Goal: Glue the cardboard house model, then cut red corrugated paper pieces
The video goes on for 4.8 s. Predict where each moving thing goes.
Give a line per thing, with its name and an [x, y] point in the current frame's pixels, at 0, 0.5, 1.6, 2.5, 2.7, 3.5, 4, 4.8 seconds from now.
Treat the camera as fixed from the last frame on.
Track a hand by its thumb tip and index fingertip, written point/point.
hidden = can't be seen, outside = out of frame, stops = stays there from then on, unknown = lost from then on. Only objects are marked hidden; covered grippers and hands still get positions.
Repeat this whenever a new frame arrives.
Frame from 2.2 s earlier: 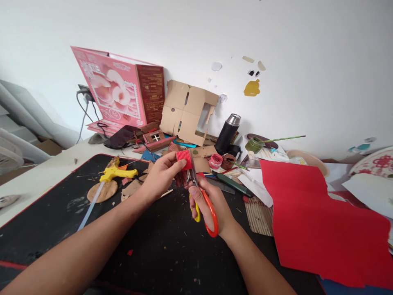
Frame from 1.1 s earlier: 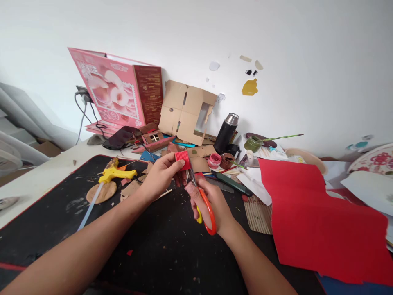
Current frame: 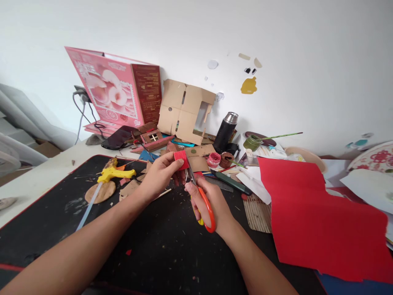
small red corrugated paper piece: [181, 157] [181, 158] [181, 159] [181, 159] [183, 161] [188, 167] stops
left hand: [189, 160]/[185, 165] [189, 159]/[185, 165] [190, 161]/[185, 166] [189, 160]/[184, 166] [191, 163]/[186, 167] [198, 171]/[191, 174] stops
right hand: [185, 183]/[188, 195] [185, 183]/[187, 194] [183, 186]/[196, 199] [179, 193]/[183, 190] [183, 186]/[185, 192] [189, 178]/[193, 193] stops

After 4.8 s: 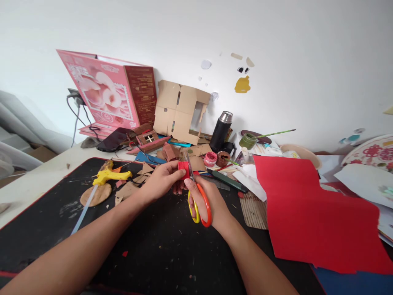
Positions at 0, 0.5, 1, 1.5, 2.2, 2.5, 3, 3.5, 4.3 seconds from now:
small red corrugated paper piece: [184, 168] [182, 165] [173, 153] [170, 153] [174, 157] stops
left hand: [193, 172]/[186, 176] [191, 167]/[185, 172] [179, 154]/[176, 164] [176, 155]/[174, 162] [182, 160]/[179, 165] [183, 161]/[180, 165] [184, 161]/[180, 166] stops
right hand: [184, 178]/[187, 193] [186, 177]/[186, 190] [182, 186]/[181, 186] [181, 182]/[182, 191] [174, 189]/[183, 196] [176, 187]/[183, 195] [177, 187]/[185, 197] [178, 185]/[186, 196] [180, 184]/[186, 196]

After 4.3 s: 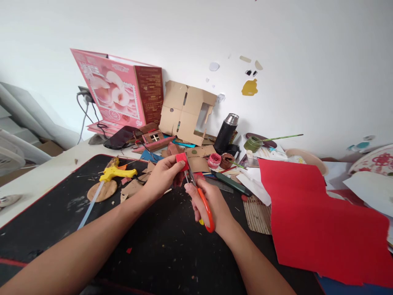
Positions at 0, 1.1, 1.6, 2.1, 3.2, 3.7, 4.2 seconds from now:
small red corrugated paper piece: [182, 159] [182, 159] [181, 159] [182, 160] [188, 166] stops
left hand: [189, 161]/[184, 168] [191, 162]/[186, 168] [190, 161]/[185, 167] [190, 162]/[186, 167] [196, 169]/[191, 173] stops
right hand: [185, 184]/[190, 196] [182, 185]/[194, 198] [177, 193]/[185, 193] [178, 194]/[185, 191] [188, 181]/[188, 190] stops

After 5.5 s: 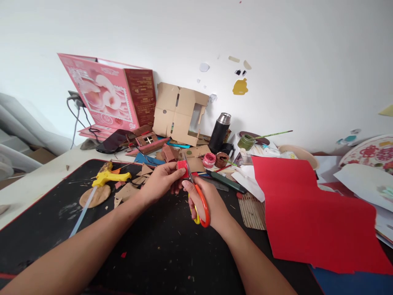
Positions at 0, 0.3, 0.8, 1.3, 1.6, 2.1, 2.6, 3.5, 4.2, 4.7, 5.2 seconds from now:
small red corrugated paper piece: [182, 167] [183, 167] [177, 158] [171, 153] [171, 154] [174, 157] [175, 159] stops
left hand: [191, 169]/[185, 177] [191, 168]/[184, 177] [186, 163]/[181, 168] [178, 156]/[174, 165] [178, 158]/[175, 165] [182, 162]/[176, 168] [184, 164]/[180, 169] stops
right hand: [181, 181]/[185, 193] [181, 180]/[187, 193] [184, 178]/[185, 190] [171, 198]/[178, 189] [181, 181]/[182, 190] [177, 185]/[183, 194] [177, 184]/[184, 194] [178, 183]/[184, 195] [179, 184]/[184, 195] [178, 185]/[185, 195] [176, 184]/[185, 196]

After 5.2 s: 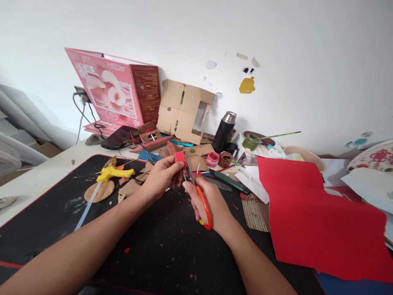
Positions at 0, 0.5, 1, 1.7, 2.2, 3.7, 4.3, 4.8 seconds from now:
small red corrugated paper piece: [180, 158] [180, 159] [180, 158] [180, 158] [181, 158] [188, 167] stops
left hand: [188, 163]/[184, 168] [188, 163]/[185, 168] [187, 162]/[183, 167] [188, 163]/[183, 167] [189, 164]/[183, 168] [198, 172]/[191, 178] stops
right hand: [180, 182]/[189, 194] [180, 183]/[191, 195] [177, 188]/[184, 193] [173, 199]/[184, 190] [177, 196]/[184, 190] [187, 178]/[189, 191] stops

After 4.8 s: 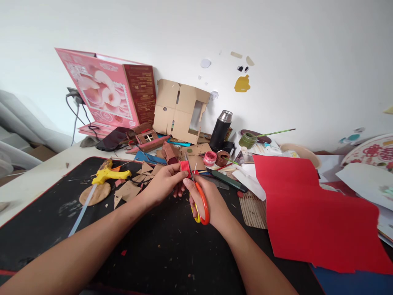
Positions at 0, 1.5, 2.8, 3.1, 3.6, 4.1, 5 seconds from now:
small red corrugated paper piece: [185, 167] [177, 157] [176, 154] [177, 154] stops
left hand: [194, 173]/[188, 178] [182, 160]/[182, 164] [184, 158]/[176, 168] [185, 160]/[177, 170] stops
right hand: [182, 178]/[186, 191] [204, 165]/[186, 196] [181, 181]/[182, 189] stops

